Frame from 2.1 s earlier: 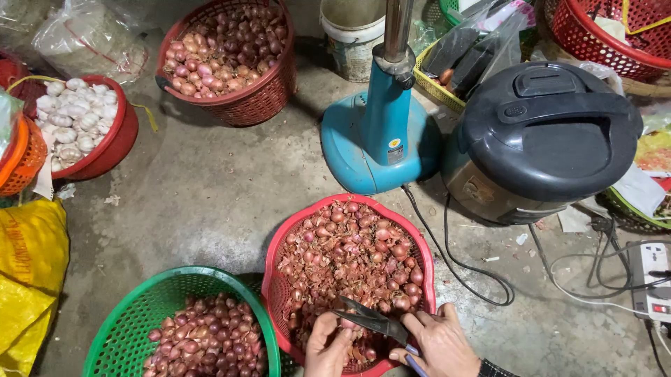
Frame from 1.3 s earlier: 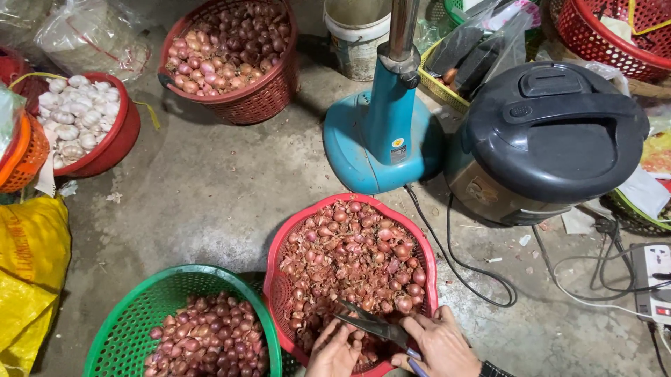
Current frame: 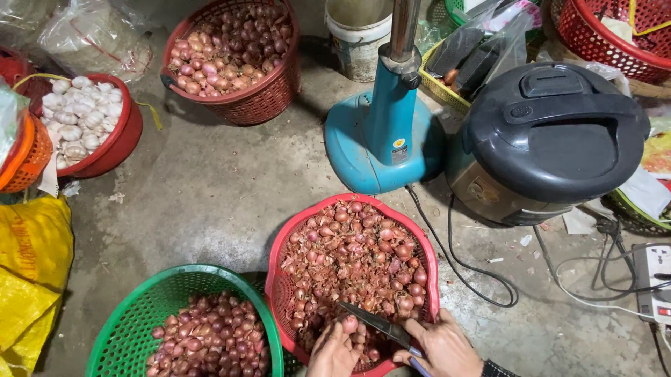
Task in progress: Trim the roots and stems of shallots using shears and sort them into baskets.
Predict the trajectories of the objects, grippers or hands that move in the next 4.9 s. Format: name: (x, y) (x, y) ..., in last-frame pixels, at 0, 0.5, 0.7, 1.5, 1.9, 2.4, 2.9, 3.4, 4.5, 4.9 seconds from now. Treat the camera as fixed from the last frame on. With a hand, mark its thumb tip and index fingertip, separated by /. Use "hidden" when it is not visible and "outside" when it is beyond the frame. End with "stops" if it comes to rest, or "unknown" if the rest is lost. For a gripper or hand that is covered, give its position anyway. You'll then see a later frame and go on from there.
metal shears with purple handles: (396, 332) (395, 335) (400, 333) (403, 319) (396, 325) (396, 327) (394, 331) (409, 319) (398, 333) (393, 340)
small reddish shallot: hidden hidden hidden (330, 281) (346, 319) (347, 318) (342, 314) hidden hidden hidden
left hand: (337, 326)/(351, 325) (341, 331)/(341, 315) (321, 324)/(326, 310) (335, 288)/(336, 275) (352, 322)/(354, 304) (354, 323)/(358, 320) (345, 319)/(342, 309) (278, 328)/(282, 322) (327, 322)/(335, 316) (348, 335)/(354, 322)
right hand: (394, 358)/(405, 329) (393, 359)/(410, 340) (395, 358)/(414, 336) (399, 345)/(415, 325) (391, 352)/(405, 321) (394, 352)/(399, 317) (393, 361)/(410, 329) (402, 343)/(421, 328) (399, 360)/(415, 338) (392, 368)/(404, 338)

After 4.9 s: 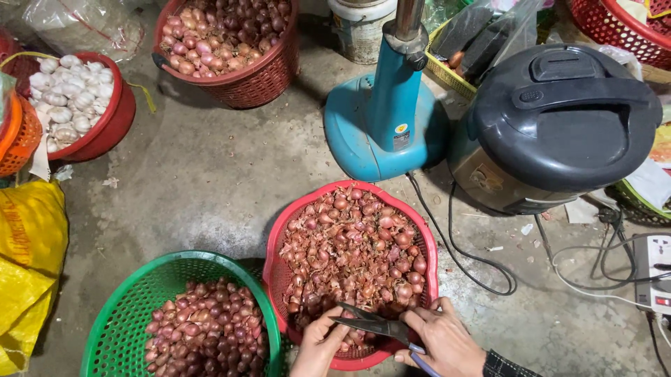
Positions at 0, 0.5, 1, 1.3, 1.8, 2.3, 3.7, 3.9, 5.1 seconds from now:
metal shears with purple handles: (393, 329) (402, 320) (392, 325) (399, 317) (400, 318) (392, 328) (394, 327) (392, 327) (407, 312)
left hand: (348, 322)/(354, 310) (341, 323)/(343, 304) (343, 326)/(338, 307) (338, 318)/(346, 304) (335, 321)/(346, 322) (337, 326)/(337, 302) (343, 326)/(337, 309) (343, 324)/(337, 309) (298, 286)/(303, 277)
right hand: (392, 356)/(405, 326) (398, 347)/(410, 322) (390, 351)/(408, 329) (394, 342)/(415, 329) (395, 343)/(415, 327) (392, 356)/(406, 323) (396, 351)/(407, 330) (394, 355)/(409, 327) (403, 338)/(419, 318)

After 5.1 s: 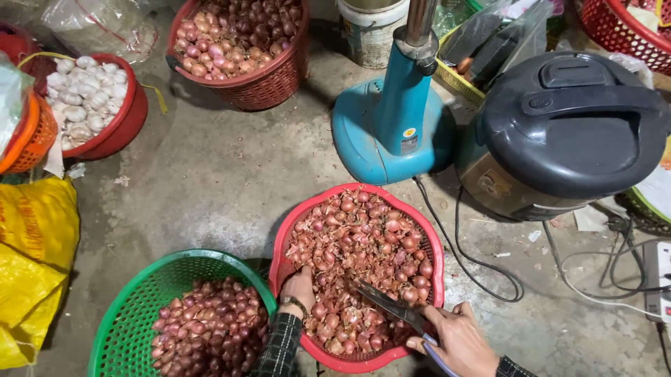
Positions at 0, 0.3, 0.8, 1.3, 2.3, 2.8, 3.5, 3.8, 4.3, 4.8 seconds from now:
metal shears with purple handles: (410, 316) (404, 320) (394, 327) (401, 324) (486, 329) (508, 338) (441, 321) (431, 315) (424, 322) (407, 329)
small reddish shallot: hidden (332, 292) (341, 315) (341, 311) hidden hidden hidden hidden hidden hidden
left hand: (301, 287)/(307, 279) (332, 304)/(335, 281) (345, 324)/(348, 305) (343, 323)/(344, 300) (412, 311)/(420, 289) (377, 291)/(380, 265) (388, 320)/(394, 313) (338, 275)/(341, 254) (344, 316)/(353, 301) (335, 315)/(333, 298)
right hand: (406, 342)/(423, 323) (402, 347)/(420, 327) (392, 355)/(405, 322) (398, 350)/(415, 331) (475, 350)/(493, 329) (495, 351)/(518, 335) (433, 342)/(443, 323) (423, 335)/(436, 324) (417, 344)/(426, 324) (403, 358)/(415, 328)

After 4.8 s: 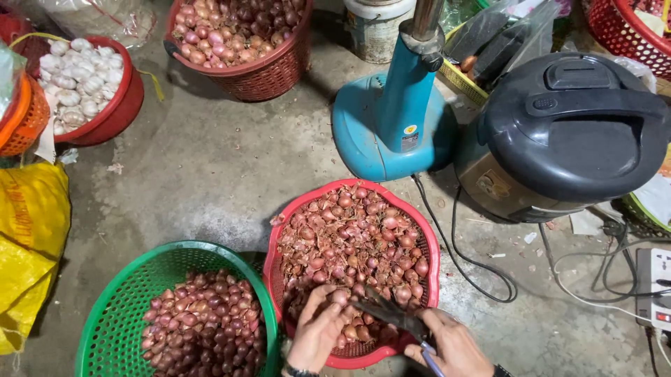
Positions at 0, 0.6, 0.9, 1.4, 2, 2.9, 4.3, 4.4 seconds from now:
metal shears with purple handles: (408, 323) (394, 324) (402, 320) (396, 322) (394, 326) (394, 325) (411, 325) (414, 322)
small reddish shallot: (341, 297) (349, 313) (346, 304) (351, 307) (346, 308) (350, 308) hidden hidden
left hand: (336, 307)/(335, 290) (350, 323)/(344, 309) (339, 309)/(343, 291) (340, 313)/(350, 304) (338, 313)/(346, 306) (352, 318)/(349, 304) (320, 313)/(331, 307) (271, 320)/(275, 313)
right hand: (403, 351)/(415, 322) (391, 348)/(409, 327) (398, 348)/(415, 325) (393, 347)/(411, 330) (394, 352)/(408, 322) (394, 353)/(410, 322) (402, 351)/(424, 334) (406, 347)/(419, 323)

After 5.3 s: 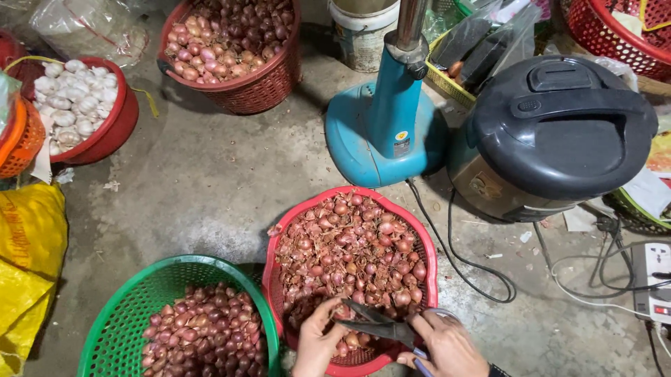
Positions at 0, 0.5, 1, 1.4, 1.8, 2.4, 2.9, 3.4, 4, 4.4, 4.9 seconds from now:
metal shears with purple handles: (397, 331) (394, 332) (408, 328) (397, 333) (394, 331) (397, 334) (393, 333) (399, 331) (406, 322) (415, 316) (398, 329)
small reddish shallot: (343, 313) (348, 323) (340, 315) (342, 315) (347, 319) (351, 319) (354, 324) (354, 325) hidden hidden hidden
left hand: (349, 323)/(344, 300) (357, 328)/(349, 313) (338, 319)/(345, 311) (344, 327)/(338, 303) (352, 327)/(346, 316) (353, 328)/(352, 309) (358, 333)/(358, 314) (358, 330)/(357, 311) (268, 337)/(260, 322) (313, 279)/(316, 273) (347, 316)/(345, 287)
right hand: (397, 357)/(404, 315) (394, 358)/(409, 331) (404, 354)/(418, 335) (396, 359)/(410, 327) (391, 354)/(407, 332) (398, 360)/(410, 329) (393, 359)/(404, 323) (398, 359)/(413, 331) (403, 346)/(420, 325) (411, 341)/(426, 318) (398, 356)/(410, 322)

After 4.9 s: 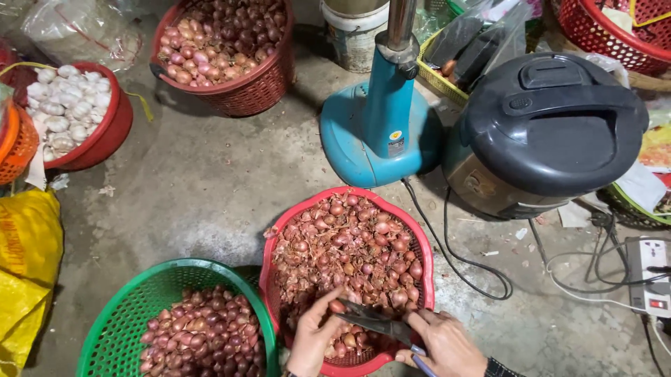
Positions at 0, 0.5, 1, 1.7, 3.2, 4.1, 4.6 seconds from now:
metal shears with purple handles: (394, 329) (392, 329) (391, 331) (388, 330) (389, 330) (410, 315) (400, 320)
small reddish shallot: (337, 307) (351, 322) (341, 315) (341, 322) (341, 317) hidden hidden
left hand: (343, 316)/(341, 287) (356, 328)/(362, 317) (337, 325)/(334, 308) (347, 327)/(341, 320) (346, 327)/(337, 314) (297, 259)/(308, 237) (340, 308)/(340, 285)
right hand: (395, 355)/(406, 321) (390, 353)/(409, 334) (391, 358)/(405, 323) (387, 353)/(402, 326) (388, 356)/(404, 322) (405, 338)/(421, 319) (397, 348)/(413, 324)

